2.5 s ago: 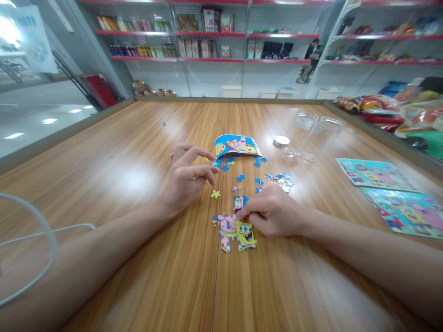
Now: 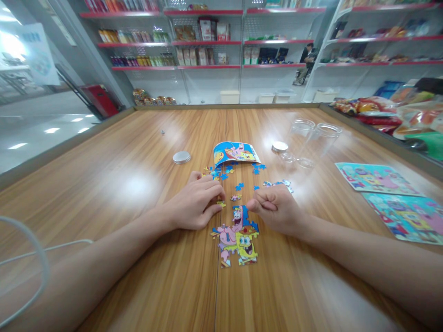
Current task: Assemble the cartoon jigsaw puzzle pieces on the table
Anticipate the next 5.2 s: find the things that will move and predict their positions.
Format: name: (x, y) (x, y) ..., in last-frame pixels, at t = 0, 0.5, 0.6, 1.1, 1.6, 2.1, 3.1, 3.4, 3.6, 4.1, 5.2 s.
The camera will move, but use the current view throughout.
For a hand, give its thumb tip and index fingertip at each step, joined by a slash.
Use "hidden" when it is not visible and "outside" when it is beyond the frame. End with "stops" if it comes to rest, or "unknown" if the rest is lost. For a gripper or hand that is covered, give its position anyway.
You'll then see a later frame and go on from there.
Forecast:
yellow puzzle piece: (221, 204) (234, 211) (236, 212) (243, 204) (247, 220) (243, 225) (247, 240) (249, 240) (249, 239) (248, 237) (248, 234)
left hand: (219, 207)/(221, 203) (230, 207)/(231, 210) (231, 210)/(233, 211) (232, 248)/(238, 226) (229, 241)/(227, 225) (230, 242)/(228, 227) (230, 242)/(228, 226) (229, 241)/(229, 226) (229, 241)/(229, 226) (228, 239)/(246, 232) (229, 237)/(243, 228)
right hand: (245, 202)/(276, 209) (234, 221)/(241, 212) (236, 218)/(243, 214) (246, 212)/(247, 212) (252, 221)/(253, 221) (248, 226)/(240, 225) (257, 236)/(248, 240) (259, 233)/(248, 241) (259, 231)/(249, 238) (262, 238)/(257, 246) (254, 242)/(246, 236)

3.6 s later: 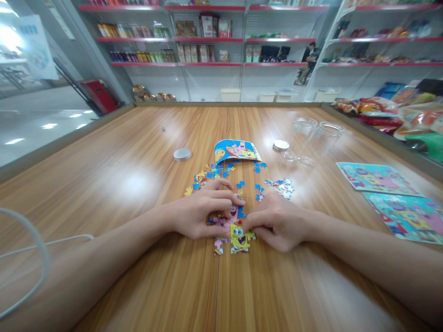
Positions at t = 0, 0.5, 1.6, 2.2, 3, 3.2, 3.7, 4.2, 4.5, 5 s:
left hand: (230, 238)/(230, 224) (229, 237)/(246, 229) (229, 234)/(244, 225) stops
right hand: (259, 229)/(249, 236) (262, 235)/(258, 243) (255, 239)/(247, 233) (254, 236)/(248, 229) (258, 212)/(256, 212) (257, 227)/(261, 221) (251, 228)/(250, 228) (252, 227)/(246, 234) (255, 224)/(247, 231) (261, 222)/(257, 235)

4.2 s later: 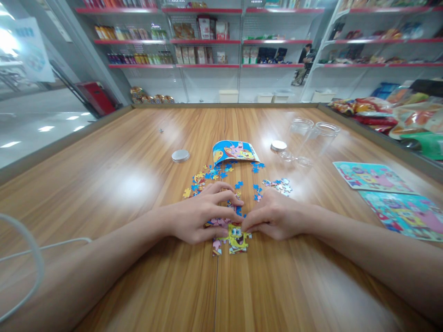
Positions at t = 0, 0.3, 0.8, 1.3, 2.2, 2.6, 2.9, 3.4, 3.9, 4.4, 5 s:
left hand: (227, 235)/(242, 226) (227, 236)/(241, 226) (227, 236)/(242, 227) (233, 232)/(237, 219) (236, 228)/(229, 236) (244, 237)/(242, 244) (236, 229)/(232, 238) (221, 201)/(228, 204) (189, 192)/(202, 183) (184, 183)/(197, 180) (205, 187)/(221, 190)
right hand: (251, 227)/(245, 234) (253, 224)/(246, 231) (259, 222)/(256, 235) (255, 223)/(234, 225) (246, 225)/(249, 237) (254, 229)/(256, 248) (245, 228)/(242, 238) (244, 206)/(244, 219) (244, 203)/(273, 214) (252, 193)/(261, 212) (259, 191)/(242, 193)

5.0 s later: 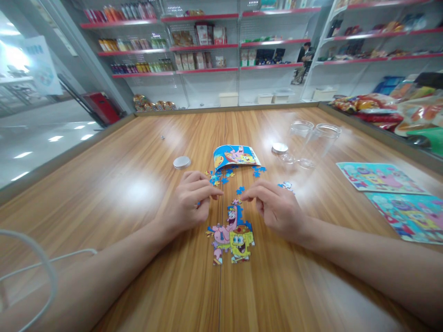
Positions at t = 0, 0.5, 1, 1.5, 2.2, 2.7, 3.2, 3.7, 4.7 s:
pink patterned puzzle piece: (237, 202) (238, 202) (244, 202) (246, 203) (248, 204) (247, 204) (239, 207) (235, 210) (231, 209)
left hand: (207, 194)/(223, 197) (220, 210)/(234, 215) (222, 211)/(236, 215) (223, 211)/(235, 215) (226, 217)/(231, 226) (226, 216)/(230, 227) (241, 221)/(238, 209) (236, 214)/(237, 207) (229, 205)/(232, 210)
right hand: (261, 197)/(243, 200) (253, 204)/(242, 203) (246, 203)/(251, 204) (250, 206)/(251, 204) (250, 208)/(245, 204) (250, 209)/(240, 206) (248, 208)/(241, 210) (244, 208)/(240, 208) (243, 212)/(232, 213)

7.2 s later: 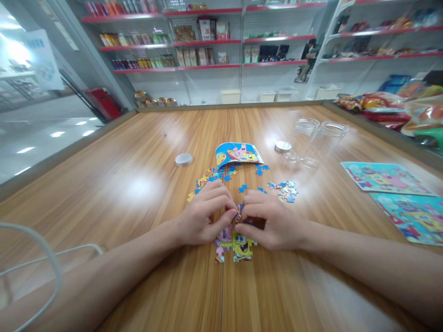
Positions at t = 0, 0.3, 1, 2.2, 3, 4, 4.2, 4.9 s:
partly assembled cartoon jigsaw: (235, 237) (235, 237) (238, 236) (243, 241) (237, 238) (233, 237) stops
pink patterned puzzle piece: (238, 213) (238, 211) (239, 211) (239, 219) hidden (232, 251) (232, 251) (239, 251)
left hand: (236, 212)/(234, 217) (236, 211)/(232, 217) (238, 244)/(246, 202) (242, 245)/(248, 201) (231, 218)/(240, 225) (231, 228)/(243, 222) (231, 228)/(243, 222) (231, 231)/(243, 222)
right hand: (238, 226)/(247, 229) (242, 215)/(247, 220) (243, 212)/(247, 219) (242, 217)/(250, 223) (243, 244)/(233, 239) (236, 257)/(244, 255) (235, 257)/(243, 255) (248, 252)/(242, 249)

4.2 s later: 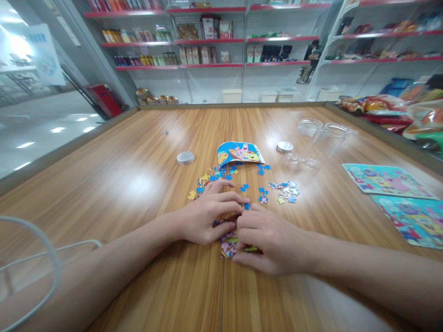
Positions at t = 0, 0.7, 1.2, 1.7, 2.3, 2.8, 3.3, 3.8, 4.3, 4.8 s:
pink patterned puzzle piece: (233, 250) (240, 250) (247, 240) (235, 247) (233, 251) (236, 252) (236, 251) (237, 250) stops
right hand: (236, 256)/(243, 254) (248, 251)/(243, 248) (244, 248)/(247, 241) (241, 246)/(238, 246) (242, 250)/(241, 254) (243, 258)/(235, 253) (239, 258)/(245, 255) (239, 256)/(247, 252) (246, 249)/(248, 251) (243, 258)/(243, 248)

